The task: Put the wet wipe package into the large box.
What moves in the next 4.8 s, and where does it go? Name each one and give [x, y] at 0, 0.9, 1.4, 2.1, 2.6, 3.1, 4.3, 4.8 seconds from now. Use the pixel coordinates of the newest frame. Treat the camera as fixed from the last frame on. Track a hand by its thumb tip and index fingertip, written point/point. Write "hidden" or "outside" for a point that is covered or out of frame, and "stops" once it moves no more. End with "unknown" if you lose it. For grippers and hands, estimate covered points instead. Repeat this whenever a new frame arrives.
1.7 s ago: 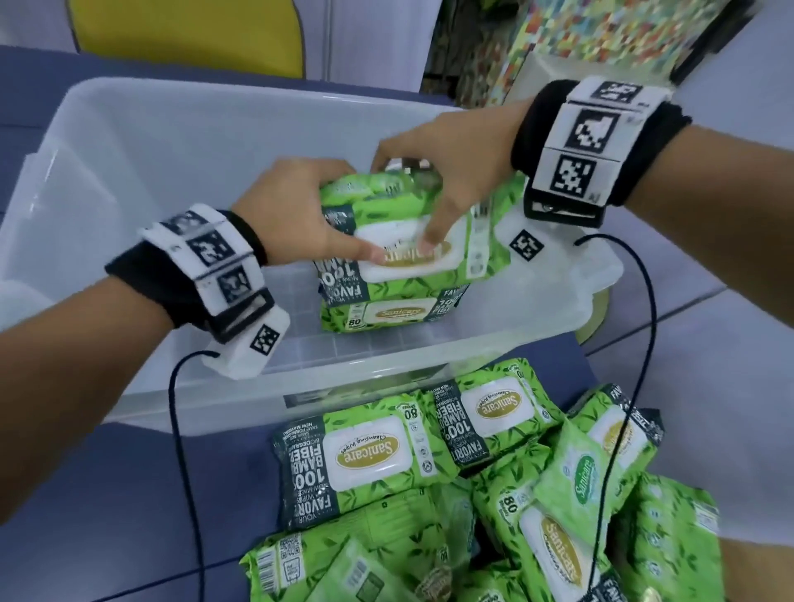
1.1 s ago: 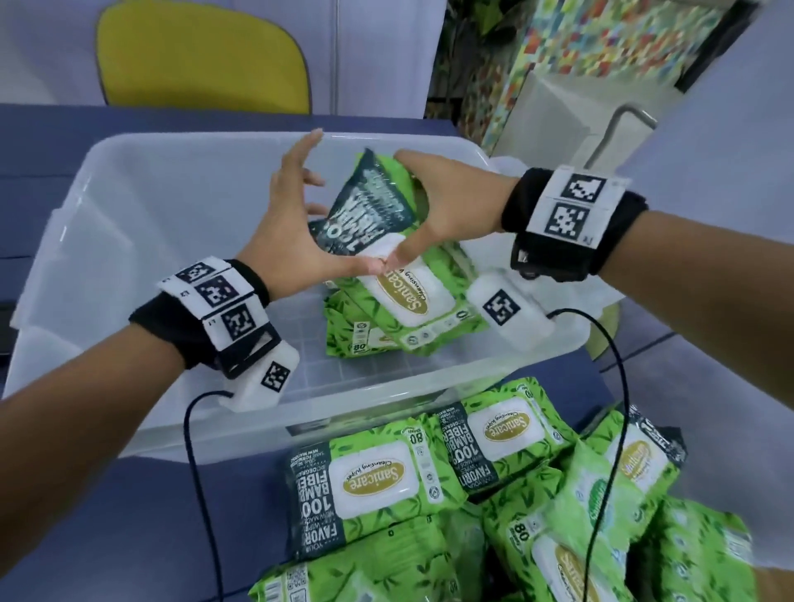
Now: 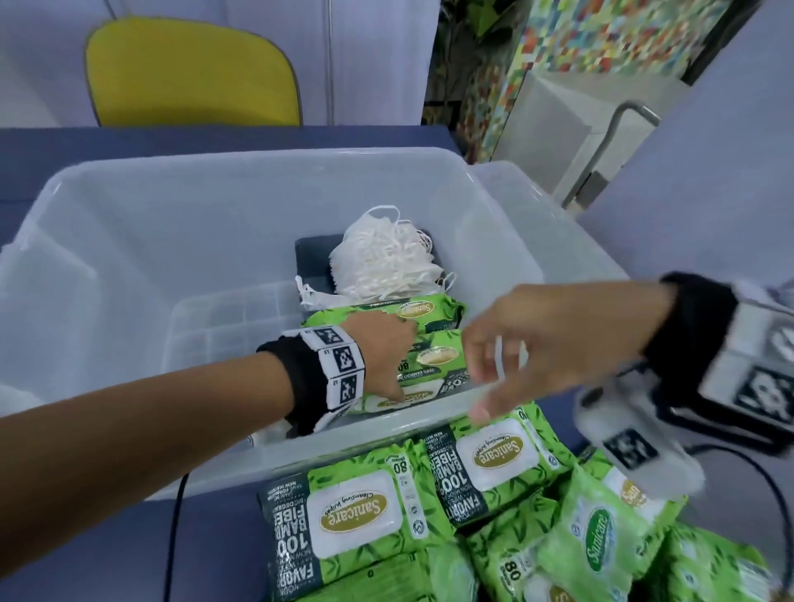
large green wet wipe pack: [533, 571] [533, 571] [533, 571] [538, 575] outside [543, 389] hidden [398, 388]
left hand: [407, 395]/[399, 338] [437, 343]/[443, 297] [557, 532]/[539, 440] outside outside/[469, 551] unknown
right hand: [464, 413]/[476, 377] [629, 398]/[620, 385] outside outside outside unknown

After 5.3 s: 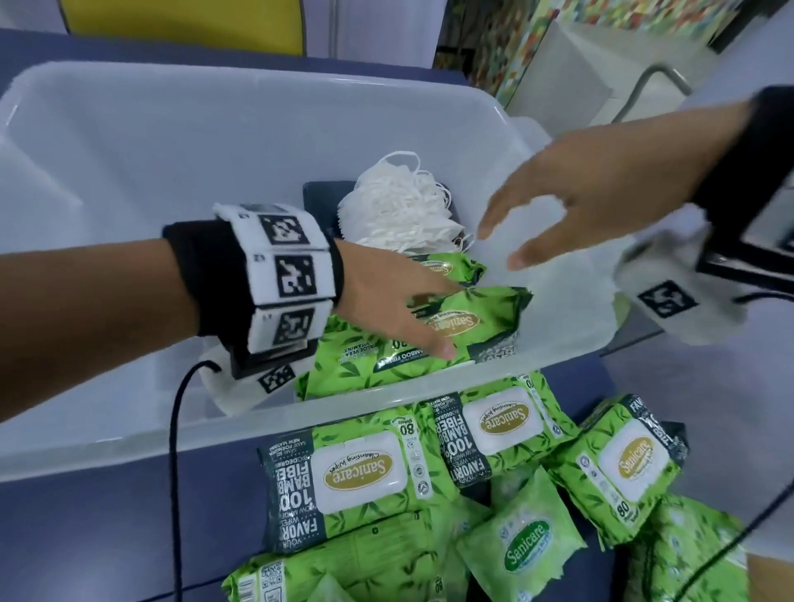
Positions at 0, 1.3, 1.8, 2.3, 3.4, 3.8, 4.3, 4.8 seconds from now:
large green wet wipe pack: [416, 338] [430, 354] [423, 321] hidden hidden hidden hidden hidden
large green wet wipe pack: outside outside outside outside outside outside outside [178, 586]
large green wet wipe pack: [341, 567] [341, 567] [341, 567] [341, 567] [341, 567] [341, 567] [341, 567] [341, 587]
small light green wipe pack: [329, 592] [329, 592] [329, 592] [329, 592] outside outside outside outside
small light green wipe pack: [524, 542] [524, 542] [524, 542] [531, 538] [538, 579] stops
left hand: [458, 349]/[460, 292] [383, 354]/[482, 340] [424, 354]/[461, 334] outside/[608, 544] outside outside outside outside/[155, 569]
right hand: [504, 271]/[474, 246] [577, 297]/[579, 221] [577, 289]/[582, 230] outside/[516, 577] outside outside outside/[534, 567] outside/[419, 536]

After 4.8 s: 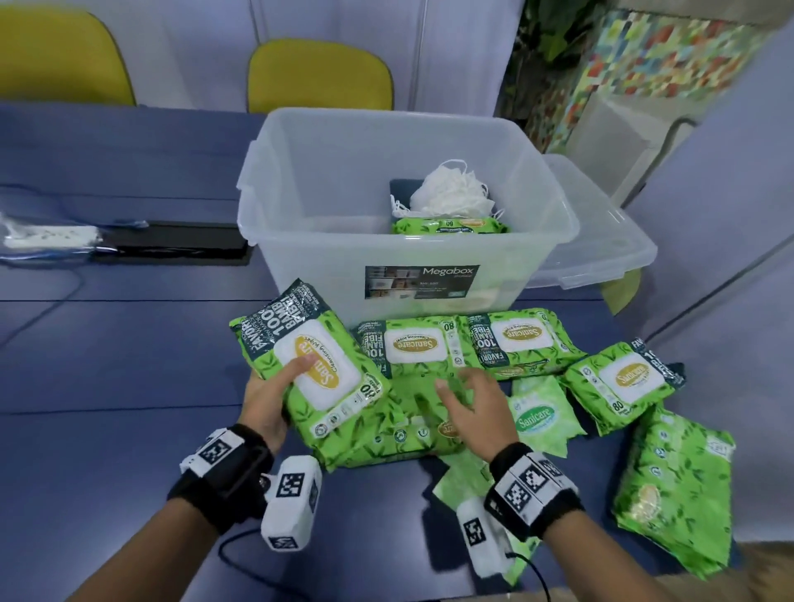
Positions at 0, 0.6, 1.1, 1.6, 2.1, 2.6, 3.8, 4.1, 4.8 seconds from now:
large green wet wipe pack: [310, 366] [275, 385] [324, 360] [320, 363] [324, 348] [310, 366] [376, 390] [385, 373] [376, 293]
large green wet wipe pack: [397, 425] [397, 423] [376, 417] [341, 422] [321, 414] [354, 452] [458, 363] [447, 351] [450, 382]
left hand: [313, 361]/[304, 343] [293, 383]/[261, 348] [359, 380]/[347, 330] [318, 446]/[345, 342] [313, 363]/[310, 318] [295, 411]/[340, 330] [369, 327]/[407, 331] [411, 340]/[388, 292] [396, 328]/[411, 213]
right hand: [432, 383]/[453, 369] [405, 395]/[454, 377] [446, 407]/[452, 406] [380, 420]/[385, 428] [332, 440]/[354, 374] [353, 480]/[376, 422] [486, 379]/[447, 364] [465, 357]/[451, 340] [509, 423]/[478, 327]

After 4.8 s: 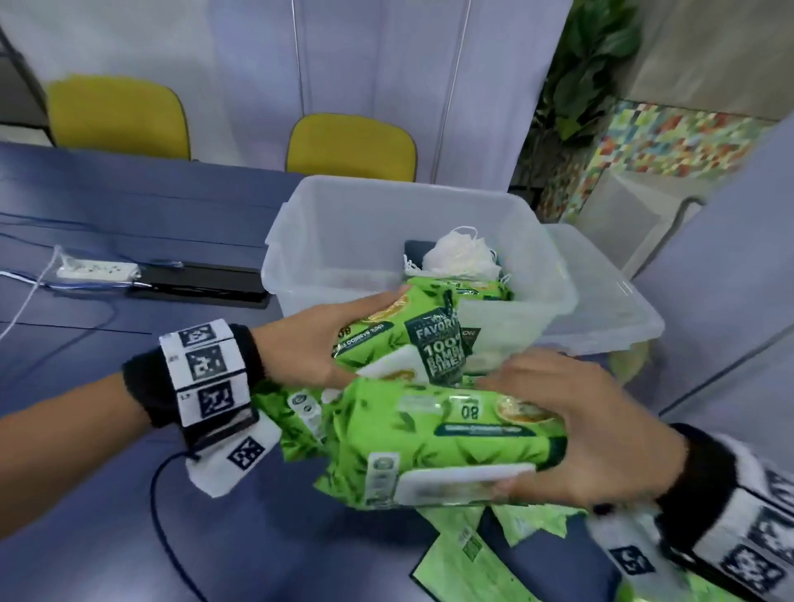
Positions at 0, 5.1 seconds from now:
large green wet wipe pack: [372, 354] [361, 215]
large green wet wipe pack: [440, 444] [335, 274]
left hand: [388, 388]/[411, 283] [336, 221]/[339, 215]
right hand: [485, 493]/[462, 394] [370, 291]/[359, 259]

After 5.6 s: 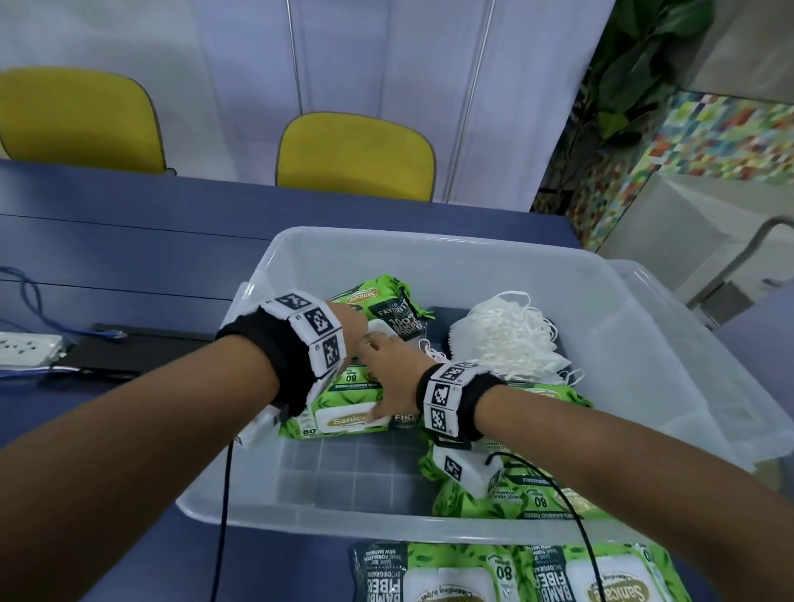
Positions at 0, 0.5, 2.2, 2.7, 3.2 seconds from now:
large green wet wipe pack: [378, 308] [344, 322] [359, 318] stops
large green wet wipe pack: [347, 400] [385, 397] hidden [340, 366] [338, 364]
left hand: [342, 339]/[349, 339] [353, 387]/[350, 388] unknown
right hand: [367, 421]/[358, 352] [352, 307]/[347, 279] unknown

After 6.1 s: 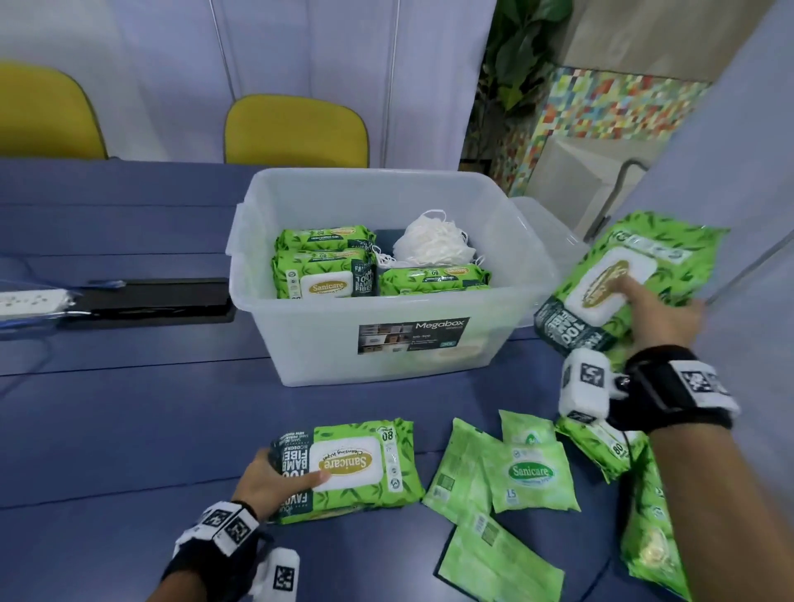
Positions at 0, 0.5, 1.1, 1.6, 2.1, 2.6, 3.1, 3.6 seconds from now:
large green wet wipe pack: [345, 468] hidden hidden hidden hidden [360, 435] [359, 144] [335, 276]
large green wet wipe pack: [627, 283] hidden hidden hidden [321, 284] [321, 284] [321, 284] hidden

